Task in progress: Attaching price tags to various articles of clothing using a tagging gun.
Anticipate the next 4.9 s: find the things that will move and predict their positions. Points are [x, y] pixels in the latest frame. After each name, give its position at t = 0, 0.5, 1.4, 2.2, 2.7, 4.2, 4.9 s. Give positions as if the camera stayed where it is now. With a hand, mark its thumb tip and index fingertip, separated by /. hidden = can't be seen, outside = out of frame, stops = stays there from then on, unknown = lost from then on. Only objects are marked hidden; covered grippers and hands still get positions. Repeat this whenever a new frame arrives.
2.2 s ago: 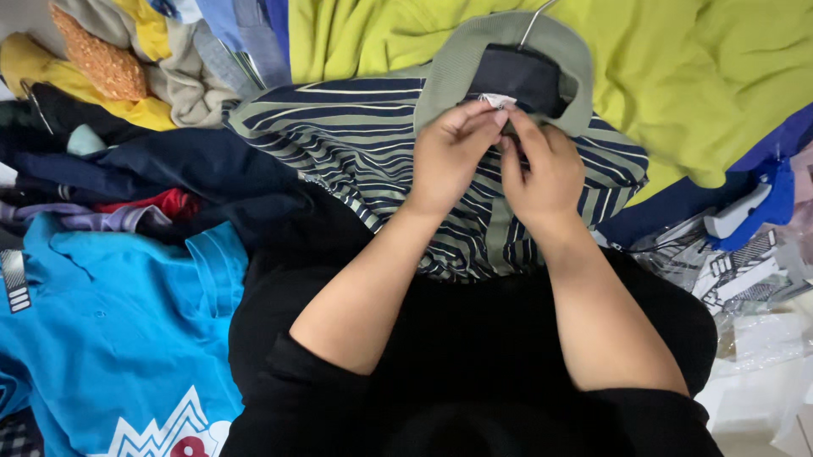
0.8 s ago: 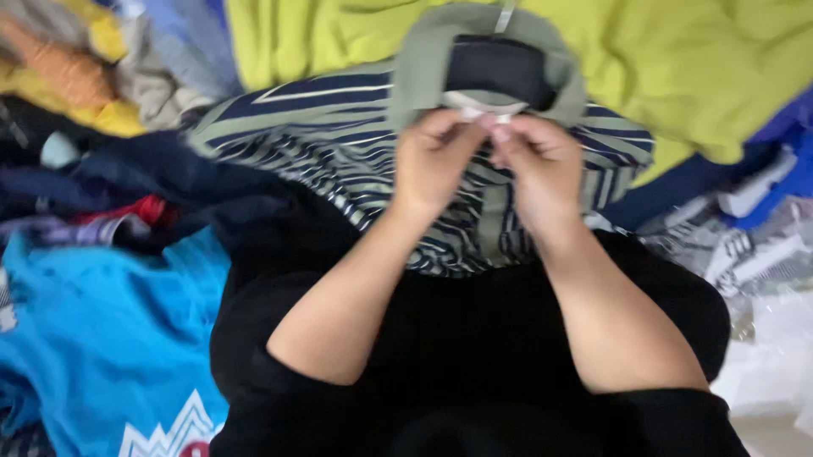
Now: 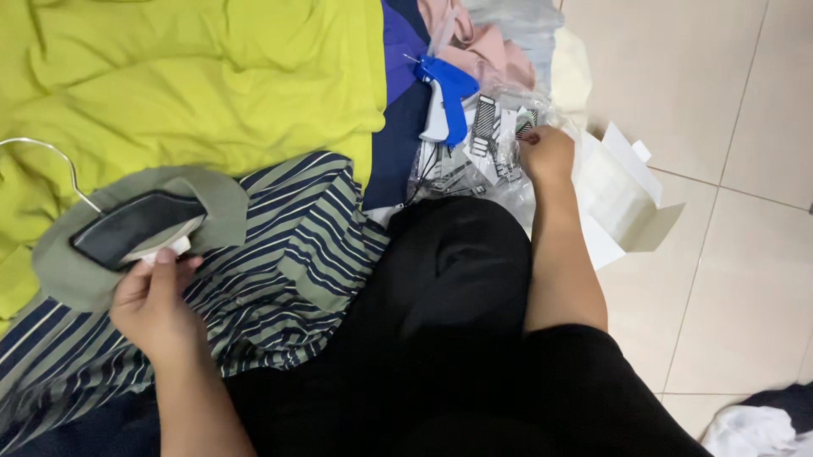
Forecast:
green and navy striped polo shirt on hanger: [216, 286] [220, 297] [201, 295] [219, 298] [226, 295] [116, 357] [116, 361]
blue tagging gun: [446, 95] [446, 95] [446, 95] [449, 80] [429, 22] [264, 184] [250, 199]
black and white striped price tag: hidden hidden [185, 254] [213, 259] [199, 267] [166, 281] [175, 292]
left hand: [167, 258]/[166, 259] [163, 264]/[164, 266] [180, 262]/[182, 251] [183, 257]/[187, 261] [180, 268]/[181, 256] [152, 274]/[147, 270] [157, 276]/[145, 273]
right hand: [533, 148]/[523, 142] [516, 160]/[522, 163] [200, 278]/[213, 279] [427, 112]/[463, 101] [370, 97]/[391, 46] [257, 255]/[279, 217] [233, 254]/[227, 218]

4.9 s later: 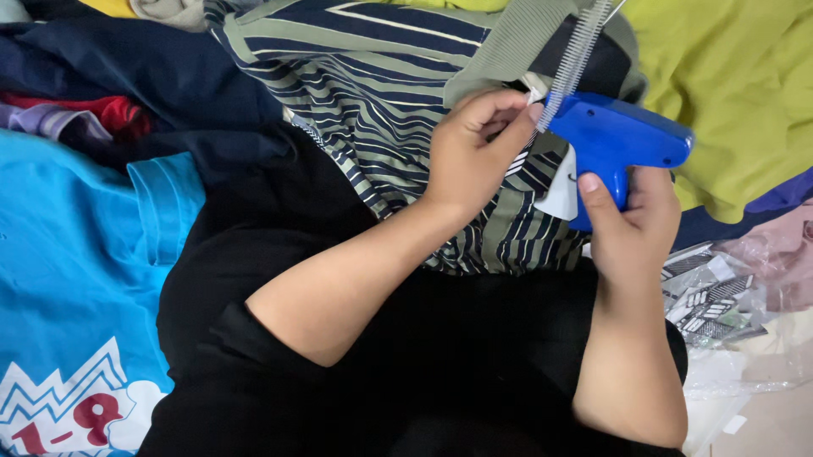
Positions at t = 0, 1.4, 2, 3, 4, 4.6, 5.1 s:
green and navy striped polo shirt on hanger: [406, 127] [409, 118] [403, 117] [512, 173] outside hidden outside
blue tagging gun: [612, 146] [615, 151] [616, 151] outside hidden hidden hidden
black and white striped price tag: [523, 150] [552, 154] [551, 157] [537, 132] hidden hidden outside
left hand: [538, 124]/[535, 109] [547, 137]/[542, 111] [549, 137]/[554, 106] [511, 108]/[523, 89] [326, 409]/[214, 303] [77, 427]/[72, 342] outside
right hand: [593, 183]/[614, 149] [642, 179]/[574, 162] [645, 172]/[589, 172] outside outside unknown

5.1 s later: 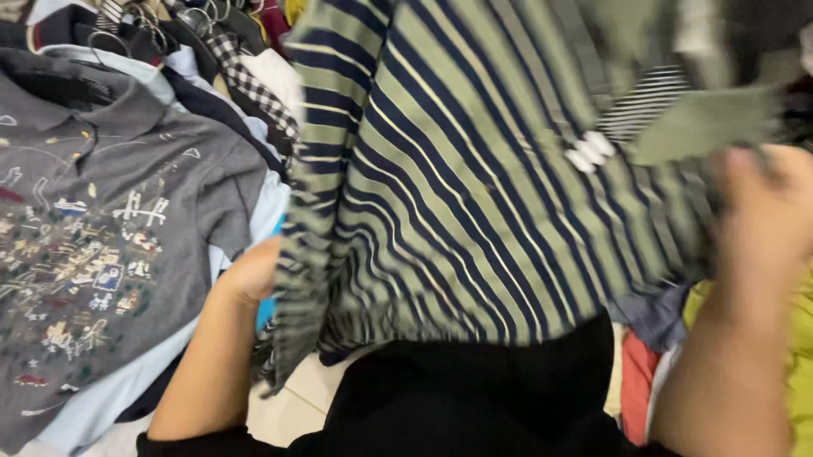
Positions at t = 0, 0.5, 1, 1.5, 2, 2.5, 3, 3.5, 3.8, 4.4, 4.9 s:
green and navy striped polo shirt on hanger: [483, 190] [439, 209] [458, 204] stops
lime green polo shirt on hanger: [794, 381] [794, 381] [794, 381] outside outside [664, 448] [564, 413] [557, 417] [556, 420] [559, 423] [569, 430]
black and white striped price tag: [629, 117] [500, 174] stops
left hand: [331, 260]/[338, 263] [431, 302]/[431, 273] [544, 282]/[539, 266] [776, 307]/[781, 274] outside [770, 416]/[795, 404] [568, 374]/[595, 353] [623, 434]/[640, 428] [617, 430]/[622, 422] [623, 434]/[627, 425] outside
right hand: [693, 140]/[718, 139] [628, 296]/[654, 286] outside [665, 452]/[656, 454] outside outside outside [633, 435]/[634, 435] [616, 427]/[632, 426] [631, 426]/[636, 422] outside

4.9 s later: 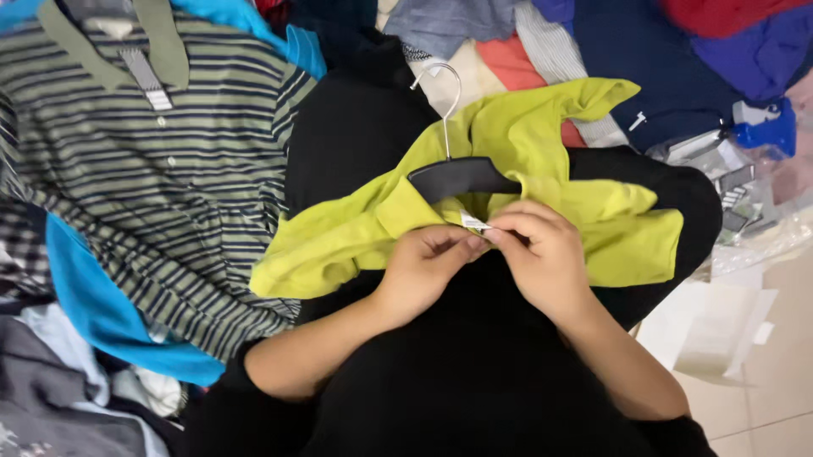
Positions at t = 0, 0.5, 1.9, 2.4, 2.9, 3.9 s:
lime green polo shirt on hanger: [476, 203] [465, 213] [484, 204] [498, 188] [480, 184] [484, 246]
left hand: [481, 245]/[489, 243] [475, 256]/[471, 241] [455, 185]/[449, 185] [448, 179]/[447, 184] [448, 185]/[439, 179] [442, 246]/[449, 250]
right hand: [487, 237]/[487, 234] [488, 242]/[479, 245] [488, 356]/[478, 325] unknown

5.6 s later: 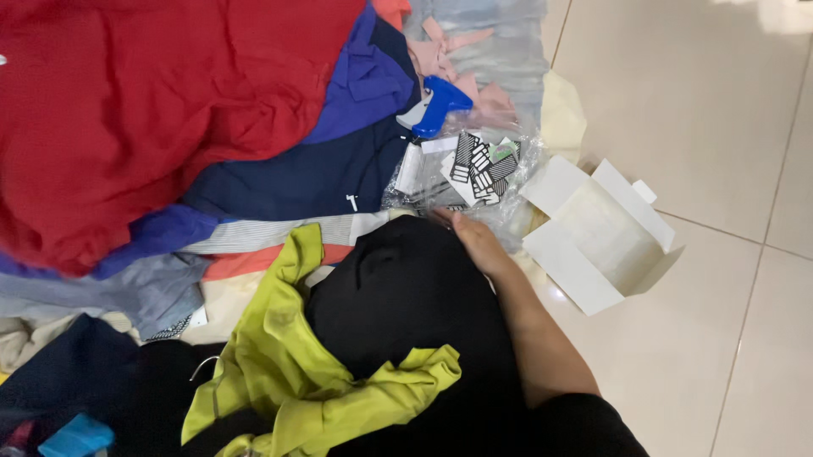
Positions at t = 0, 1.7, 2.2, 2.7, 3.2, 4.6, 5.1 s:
blue tagging gun: [437, 105] [437, 105] [437, 105] [437, 105] [437, 105] outside outside
black and white striped price tag: hidden [485, 166] outside outside outside outside outside
right hand: [453, 216]/[439, 219] [525, 176]/[528, 178] outside outside [380, 106]/[390, 125] outside/[323, 428] outside

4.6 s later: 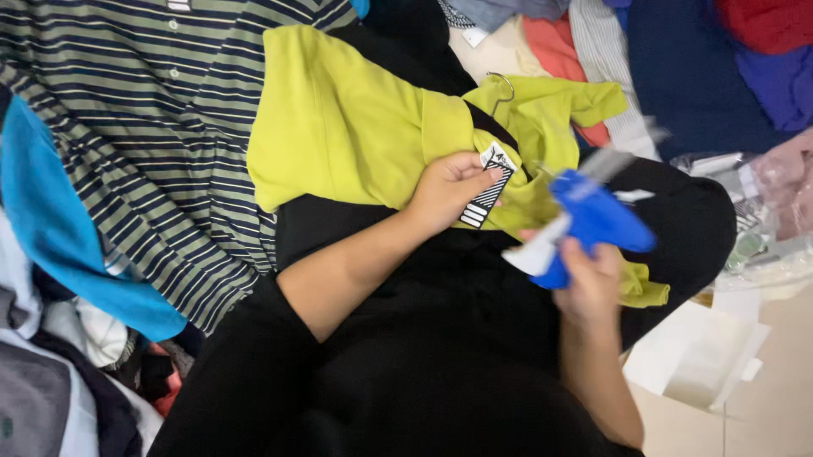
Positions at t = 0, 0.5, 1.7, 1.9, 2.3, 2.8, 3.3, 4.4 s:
lime green polo shirt on hanger: [426, 146] [423, 150] [424, 140] [422, 142] [418, 141] [411, 143] [407, 141] [406, 137]
blue tagging gun: [587, 226] [543, 228] [554, 220] [554, 217] [551, 216] [551, 212] [546, 208] [543, 205]
black and white striped price tag: [485, 197] [484, 199] [489, 189] [488, 188] [485, 206] [482, 216] stops
left hand: [501, 183]/[502, 177] [499, 185]/[504, 177] [489, 191]/[493, 177] [489, 191]/[492, 179] [473, 193]/[492, 177] [486, 197]/[492, 186] [491, 209]/[493, 185] [488, 193]/[489, 184]
right hand: [574, 248]/[574, 224] [513, 238]/[513, 233] [514, 236]/[526, 241] [516, 237]/[532, 238] [522, 236]/[530, 228] [534, 236]/[527, 219] [530, 234]/[521, 217] [524, 236]/[519, 214]

